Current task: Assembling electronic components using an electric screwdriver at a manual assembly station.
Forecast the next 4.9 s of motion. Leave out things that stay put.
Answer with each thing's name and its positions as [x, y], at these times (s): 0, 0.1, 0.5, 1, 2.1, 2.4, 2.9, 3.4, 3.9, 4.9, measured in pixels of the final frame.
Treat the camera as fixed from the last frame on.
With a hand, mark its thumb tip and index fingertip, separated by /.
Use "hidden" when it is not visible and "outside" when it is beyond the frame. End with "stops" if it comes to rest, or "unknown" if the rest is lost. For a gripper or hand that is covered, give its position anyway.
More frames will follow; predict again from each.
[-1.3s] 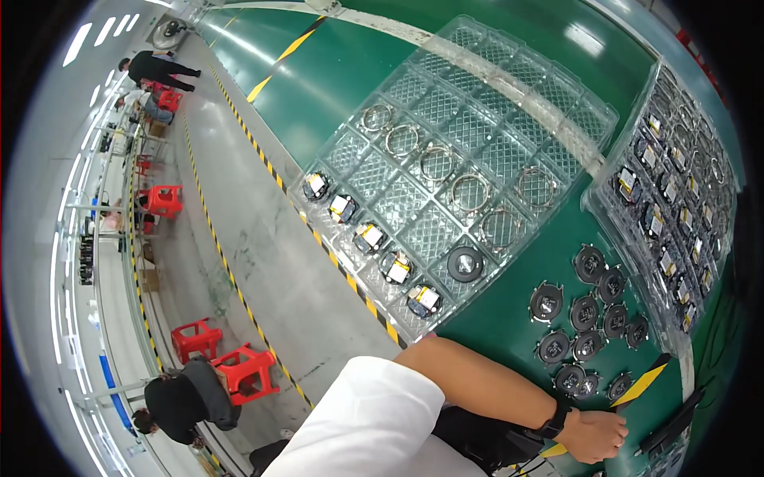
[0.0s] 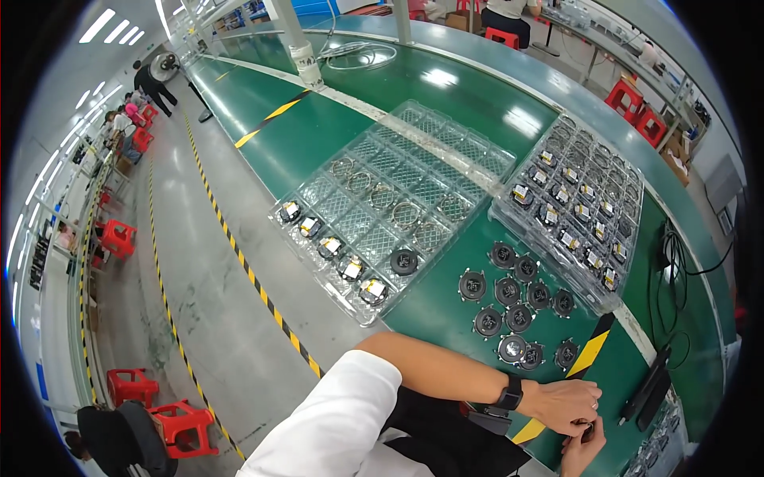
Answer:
black electric screwdriver: [645, 386] [645, 386] [645, 386] [645, 386] [645, 386] [645, 386] [645, 386] [652, 374] [673, 368] [668, 374]
round metal watch case: [585, 429] [588, 427] [589, 430] [602, 402] hidden hidden hidden hidden hidden [584, 400]
thin black ring: hidden hidden hidden [607, 447] [443, 188] [426, 191] [426, 191] [426, 191] [426, 191] hidden
round black watch back cover: hidden hidden hidden [607, 448] [457, 191] [389, 224] [383, 240] [383, 240] [383, 240] hidden
left hand: [579, 427]/[573, 420] [580, 426]/[575, 419] [593, 418]/[587, 413] [600, 410]/[597, 403] [604, 411]/[607, 405] [599, 413]/[605, 408] [595, 412]/[601, 404] [585, 370]/[591, 338] [566, 395]/[593, 366] [571, 412]/[590, 411]
right hand: [585, 418]/[584, 415] [587, 417]/[588, 411] [597, 431]/[598, 414] [612, 444]/[615, 432] [449, 197]/[455, 192] [390, 232]/[391, 217] [540, 319]/[537, 294] [641, 386]/[650, 386] [670, 370]/[665, 348] [662, 364]/[657, 347]

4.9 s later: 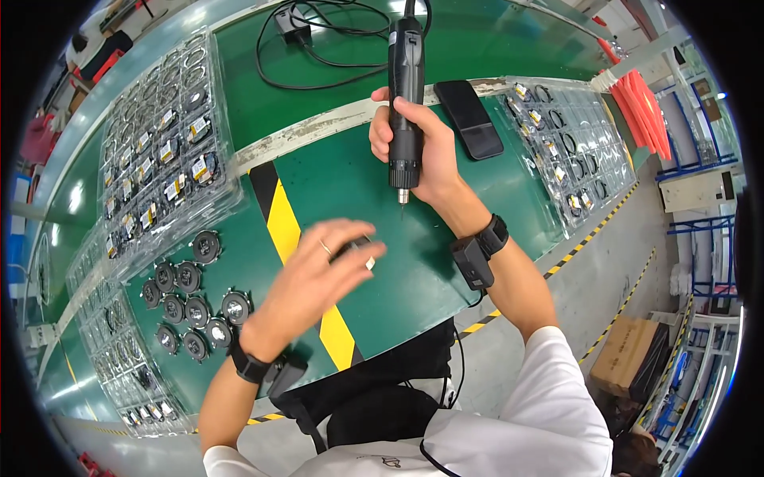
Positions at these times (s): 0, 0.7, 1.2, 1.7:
black electric screwdriver: [406, 105] [459, 126] [453, 135] [447, 135]
left hand: [364, 275]/[379, 251] [357, 271]/[355, 256] stops
right hand: [398, 100]/[372, 95] [375, 168]/[435, 72] [363, 173]/[430, 71] [361, 181]/[416, 100]

